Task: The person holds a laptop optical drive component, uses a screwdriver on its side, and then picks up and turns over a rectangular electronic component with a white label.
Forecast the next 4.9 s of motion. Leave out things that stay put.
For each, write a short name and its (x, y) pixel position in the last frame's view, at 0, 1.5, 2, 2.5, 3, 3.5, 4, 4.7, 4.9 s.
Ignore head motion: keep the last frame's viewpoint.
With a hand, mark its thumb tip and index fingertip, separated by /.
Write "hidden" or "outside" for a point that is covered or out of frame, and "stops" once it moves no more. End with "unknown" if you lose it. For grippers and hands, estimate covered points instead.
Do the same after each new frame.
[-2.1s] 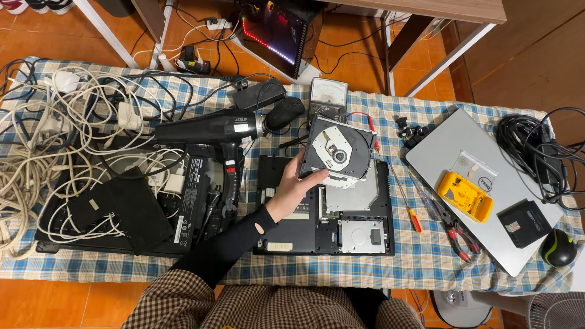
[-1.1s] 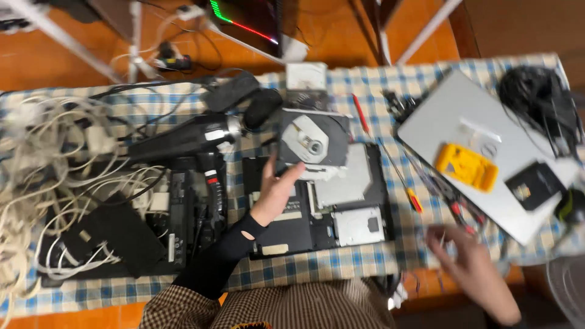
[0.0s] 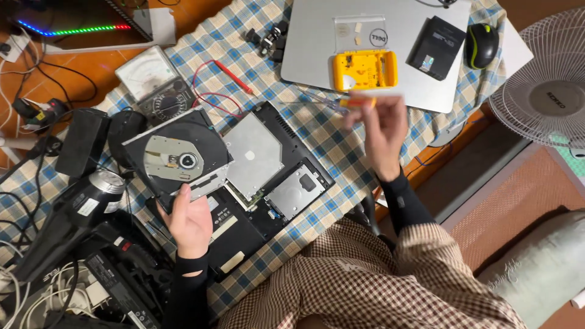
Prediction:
laptop optical drive: (178, 158) (194, 165) (193, 162) (200, 159) (211, 157) (207, 157) (205, 157) (194, 163) (183, 170)
yellow and red screwdriver: (344, 103) hidden (423, 22) (431, 25) (434, 27) (429, 32) (427, 30) (419, 26) (415, 25)
left hand: (187, 189)/(172, 167) (190, 193)/(180, 175) (189, 192)/(180, 170) (193, 189)/(187, 171) (203, 187)/(195, 171) (203, 187)/(194, 171) (199, 186)/(190, 168) (197, 195)/(181, 183) (192, 201)/(181, 194)

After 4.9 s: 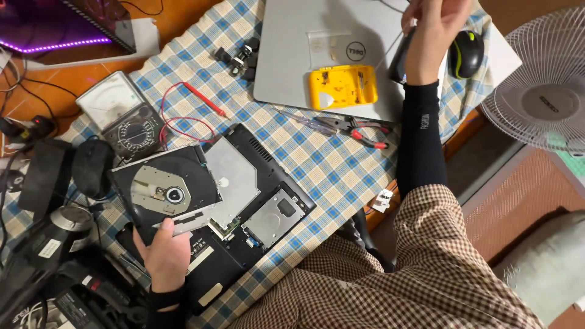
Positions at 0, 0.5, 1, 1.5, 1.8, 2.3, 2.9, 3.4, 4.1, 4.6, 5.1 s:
laptop optical drive: (168, 192) (169, 187) (174, 184) (190, 175) (190, 177) (174, 179) (187, 174) (167, 180) (169, 181) stops
yellow and red screwdriver: (402, 33) (404, 31) (411, 34) (404, 31) (403, 35) outside outside (372, 17) (261, 101) (248, 118) (250, 115)
left hand: (179, 223)/(167, 217) (187, 219)/(172, 215) (187, 217)/(171, 198) (184, 209)/(174, 191) (181, 210)/(172, 190) (171, 211)/(157, 191) (185, 206)/(173, 189) (177, 213)/(157, 186) (186, 210)/(163, 184) (184, 209)/(167, 187) (182, 209)/(169, 188)
right hand: outside (431, 1)/outside outside (438, 3)/(415, 32) (433, 3)/(411, 36) outside outside (395, 11)/(393, 0) (268, 87)/(279, 53) (253, 109)/(259, 77) (257, 106)/(262, 74)

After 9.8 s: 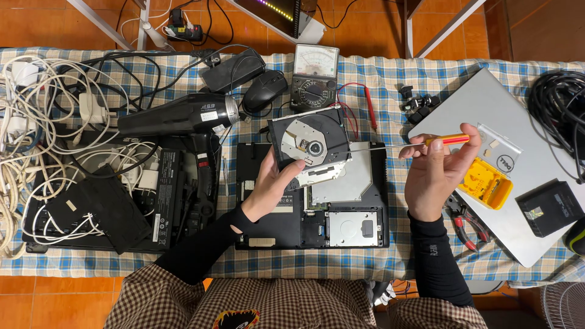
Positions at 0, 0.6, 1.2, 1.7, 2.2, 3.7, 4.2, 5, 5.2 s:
yellow and red screwdriver: (421, 143) (415, 144) (412, 146) (414, 155) (414, 157) (416, 163) (418, 157) (416, 157) (413, 158)
left hand: (301, 165)/(301, 146) (298, 163)/(297, 145) (300, 166)/(299, 146) (298, 165)/(298, 148) (297, 164)/(299, 148) (291, 160)/(300, 147) stops
right hand: (439, 141)/(459, 127) (430, 140)/(451, 128) (425, 143)/(447, 132) (425, 155)/(453, 144) (426, 158)/(453, 148) (426, 164)/(462, 148) (449, 154)/(449, 145) (447, 157)/(449, 148) (444, 157)/(445, 148)

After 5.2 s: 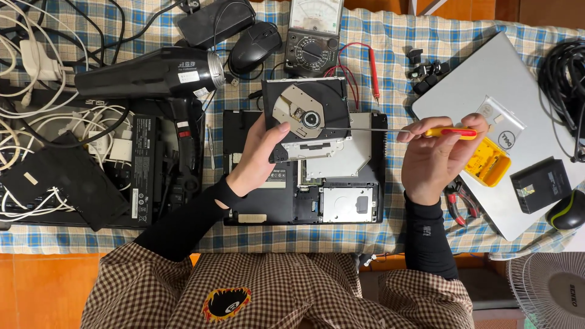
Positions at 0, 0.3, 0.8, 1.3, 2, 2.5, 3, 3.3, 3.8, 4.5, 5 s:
left hand: (283, 127)/(295, 112) (284, 128)/(295, 113) (283, 128)/(294, 113) (283, 127)/(295, 113) (283, 132)/(293, 114) (284, 156)/(286, 123) (286, 151)/(283, 116) (287, 152)/(284, 119) (286, 154)/(284, 120) (281, 129)/(292, 112) (285, 135)/(286, 112)
right hand: (456, 133)/(459, 123) (454, 132)/(455, 123) (453, 132)/(455, 124) (452, 135)/(453, 129) (451, 139)/(452, 133) (452, 139)/(453, 133) (452, 141)/(453, 133) (452, 144)/(452, 135) (449, 144)/(450, 138) (456, 136)/(460, 131) (454, 136)/(457, 131)

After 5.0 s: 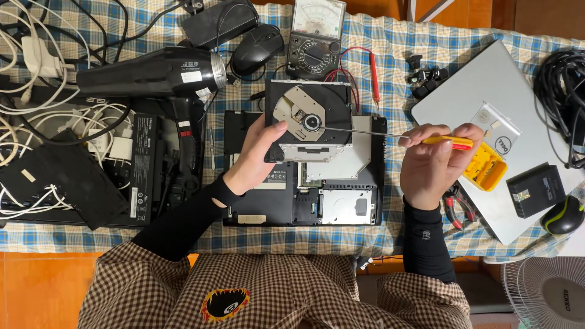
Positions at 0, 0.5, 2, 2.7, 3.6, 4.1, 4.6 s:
yellow and red screwdriver: (420, 139) (418, 141) (416, 137) (411, 136) (403, 136) (400, 135) (396, 141)
left hand: (286, 139)/(288, 117) (290, 156)/(284, 124) (290, 153)/(285, 124) (295, 155)/(291, 127) (296, 156)/(292, 129) (291, 149)/(290, 122) (288, 149)/(288, 122)
right hand: (449, 143)/(452, 139) (447, 143)/(449, 139) (443, 137)/(445, 130) (435, 136)/(438, 129) (427, 136)/(429, 130) (423, 134)/(423, 130) (420, 139)/(419, 135)

